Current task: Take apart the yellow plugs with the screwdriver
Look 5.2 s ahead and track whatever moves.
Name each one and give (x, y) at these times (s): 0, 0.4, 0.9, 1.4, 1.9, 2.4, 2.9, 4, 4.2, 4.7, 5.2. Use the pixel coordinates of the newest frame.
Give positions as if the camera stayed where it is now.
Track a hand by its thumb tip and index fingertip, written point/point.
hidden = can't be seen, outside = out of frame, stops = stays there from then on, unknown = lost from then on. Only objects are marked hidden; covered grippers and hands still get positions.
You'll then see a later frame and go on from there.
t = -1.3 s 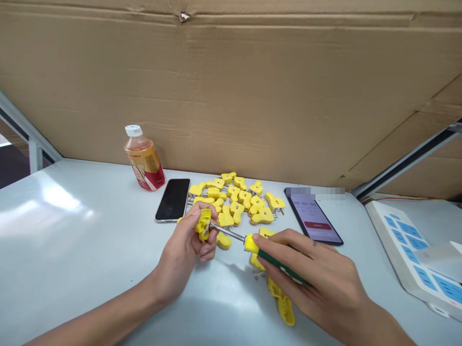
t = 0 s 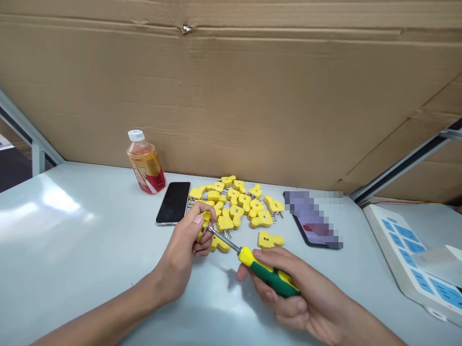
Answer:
green and yellow screwdriver: (254, 261) (252, 254) (251, 260) (252, 260) (251, 262) (252, 275) (251, 272) (253, 275) (250, 271) (251, 263) (254, 253)
open yellow plug half-shell: (204, 224) (205, 226) (197, 226) (199, 228) (199, 226) (203, 228) (197, 227) (199, 229) (200, 231) (196, 229) (195, 228)
left hand: (207, 209)/(213, 226) (209, 211)/(215, 227) (201, 205)/(209, 221) (204, 206)/(211, 221) (205, 206)/(210, 223) (203, 214)/(214, 231) (197, 213)/(213, 229) (201, 211)/(213, 228) (203, 212)/(214, 231) (197, 209)/(209, 225) (199, 207)/(206, 222)
right hand: (247, 246)/(241, 271) (245, 260)/(237, 254) (247, 255)/(237, 254) (248, 255)/(237, 255) (252, 264)/(238, 256) (242, 258)/(235, 272) (250, 264)/(238, 263) (247, 252)/(238, 256) (243, 263)/(240, 269) (255, 249)/(246, 253) (269, 236)/(260, 246)

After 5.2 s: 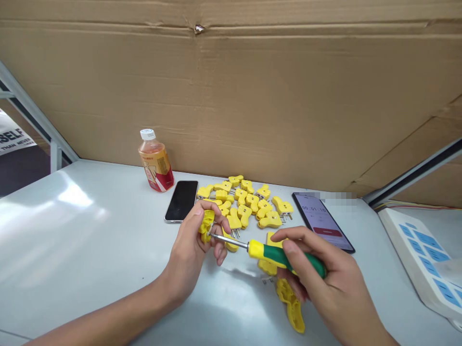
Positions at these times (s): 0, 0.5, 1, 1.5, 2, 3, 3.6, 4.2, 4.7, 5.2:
green and yellow screwdriver: (266, 253) (269, 248) (271, 249) (269, 246) (270, 248) (264, 247) (271, 250) (272, 252) (274, 248) (324, 254)
open yellow plug half-shell: (206, 226) (208, 226) (208, 226) (208, 228) (208, 228) (207, 227) (211, 232) (212, 235) (213, 235) (226, 252)
small cord clamp with screws: (209, 233) (210, 231) (211, 230) (210, 231) (210, 231) (210, 231) (214, 235) (215, 237) (216, 238) (226, 256)
left hand: (211, 204)/(217, 220) (211, 204)/(218, 217) (206, 203)/(218, 215) (204, 207)/(219, 220) (205, 207)/(219, 220) (209, 206)/(220, 220) (213, 211)/(224, 224) (213, 213)/(225, 227) (214, 214)/(226, 228) (228, 227)/(241, 249)
right hand: (283, 236)/(271, 246) (281, 246)/(273, 247) (278, 253)/(272, 246) (280, 251)/(274, 245) (282, 252)/(275, 245) (285, 255)/(270, 252) (283, 259)/(279, 250) (284, 256)/(276, 247) (286, 245)/(281, 243) (329, 217)/(310, 226)

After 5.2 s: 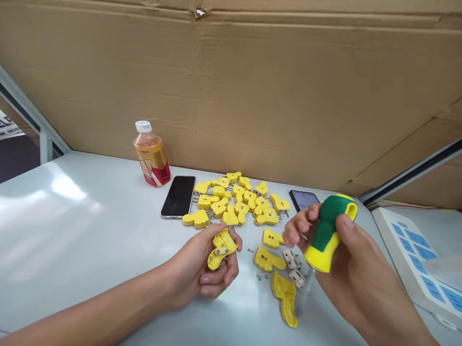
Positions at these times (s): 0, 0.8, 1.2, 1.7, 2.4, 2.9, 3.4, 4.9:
green and yellow screwdriver: (321, 252) (264, 319) (267, 313) (268, 318) (269, 328) (273, 320) (264, 326) (264, 331)
open yellow plug half-shell: (222, 248) (234, 278) (233, 276) (232, 273) (235, 280) (232, 278) (234, 279) (247, 270)
small cord clamp with screws: (222, 252) (235, 280) (235, 279) (232, 276) (233, 279) (234, 280) (233, 283) hidden
left hand: (225, 223)/(237, 245) (249, 239)/(250, 271) (247, 236)/(250, 268) (244, 236)/(249, 267) (248, 243)/(252, 275) (251, 239)/(250, 272) (252, 243)/(249, 276) (253, 276)/(237, 288)
right hand: (328, 215)/(308, 224) (252, 292)/(234, 280) (251, 281)/(240, 282) (257, 280)/(239, 282) (250, 296)/(237, 296) (253, 280)/(238, 279) (257, 286)/(240, 294) (253, 301)/(236, 298)

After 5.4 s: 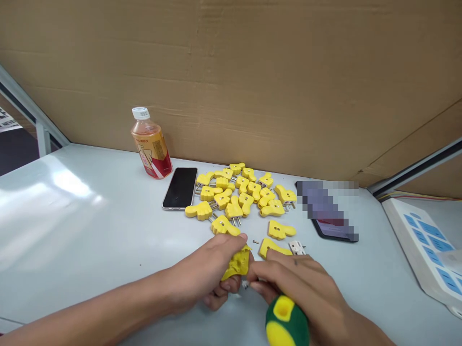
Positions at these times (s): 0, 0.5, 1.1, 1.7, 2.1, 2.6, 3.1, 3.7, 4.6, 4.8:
green and yellow screwdriver: (287, 319) (295, 254) (297, 268) (311, 252) (310, 251) (318, 255) (308, 265) (292, 272) (273, 270) (284, 263)
open yellow plug half-shell: (238, 264) (255, 293) (246, 289) stops
small cord clamp with screws: hidden hidden (261, 250) (264, 252) (263, 247) (265, 250) (264, 244) (260, 243) (251, 257) (251, 257)
left hand: (252, 231)/(242, 266) (259, 271)/(246, 287) (270, 247)/(260, 251) (270, 251)/(262, 258) (257, 245)/(262, 255) (251, 254)/(272, 268) (260, 246)/(267, 255) (271, 247)/(257, 247) (241, 218)/(239, 232) (238, 218)/(237, 232)
right hand: (257, 282)/(245, 287) (282, 251)/(272, 256) (269, 251)/(263, 261) (265, 248)/(262, 252) (267, 245)/(265, 251) (265, 250)/(262, 248) (270, 251)/(270, 261) (273, 251)/(262, 256) (282, 267)/(257, 265) (284, 258)/(260, 256)

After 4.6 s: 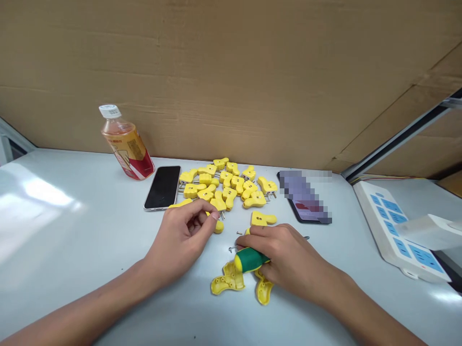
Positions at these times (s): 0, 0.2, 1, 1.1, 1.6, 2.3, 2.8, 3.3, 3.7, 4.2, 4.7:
green and yellow screwdriver: (254, 259) (262, 251) (276, 227) (282, 227) (305, 232) (250, 229) (242, 221) (232, 227) (232, 235) (237, 227) (238, 221)
yellow plug body with pins: (216, 225) (216, 225) (215, 224) (217, 223) (197, 218) (186, 211) (176, 209) (175, 207) (175, 208) (180, 210) (180, 212)
left hand: (218, 213)/(217, 227) (216, 213)/(216, 227) (209, 226)/(215, 232) (213, 225)/(219, 229) (221, 197)/(210, 217) (190, 183)/(194, 203) (181, 191)/(190, 217) (181, 184)/(190, 213) (184, 187)/(191, 218) (190, 186)/(195, 215) (185, 179)/(194, 210)
right hand: (263, 255)/(240, 256) (263, 246)/(240, 247) (273, 225)/(252, 222) (271, 221)/(255, 222) (313, 197)/(292, 216) (247, 232)/(241, 224) (248, 215)/(229, 219) (234, 231)/(218, 220) (234, 237)/(221, 227) (233, 231)/(233, 221) (242, 227)/(239, 216)

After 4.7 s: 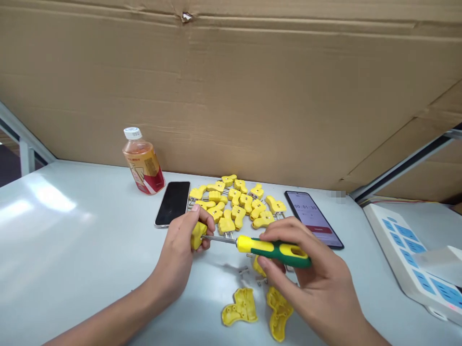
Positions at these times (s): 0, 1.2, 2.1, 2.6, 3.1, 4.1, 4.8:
green and yellow screwdriver: (256, 247) (267, 237) (307, 249) (265, 277) (279, 276) (271, 262) (292, 252)
yellow plug body with pins: (198, 235) (203, 233) (209, 235) (232, 266) (249, 263) (215, 214) (222, 225)
yellow plug cover: hidden hidden hidden hidden hidden (246, 258) (267, 262)
left hand: (203, 201)/(210, 233) (201, 206)/(213, 223) (198, 205)/(215, 227) (219, 224)/(239, 252) (255, 266)/(265, 252) (226, 218)/(221, 204) (232, 229)/(232, 213)
right hand: (259, 253)/(256, 242) (282, 240)/(278, 229) (303, 210)/(287, 215) (228, 285)/(236, 279) (254, 274)/(252, 267) (255, 269)/(256, 264) (276, 270)/(264, 250)

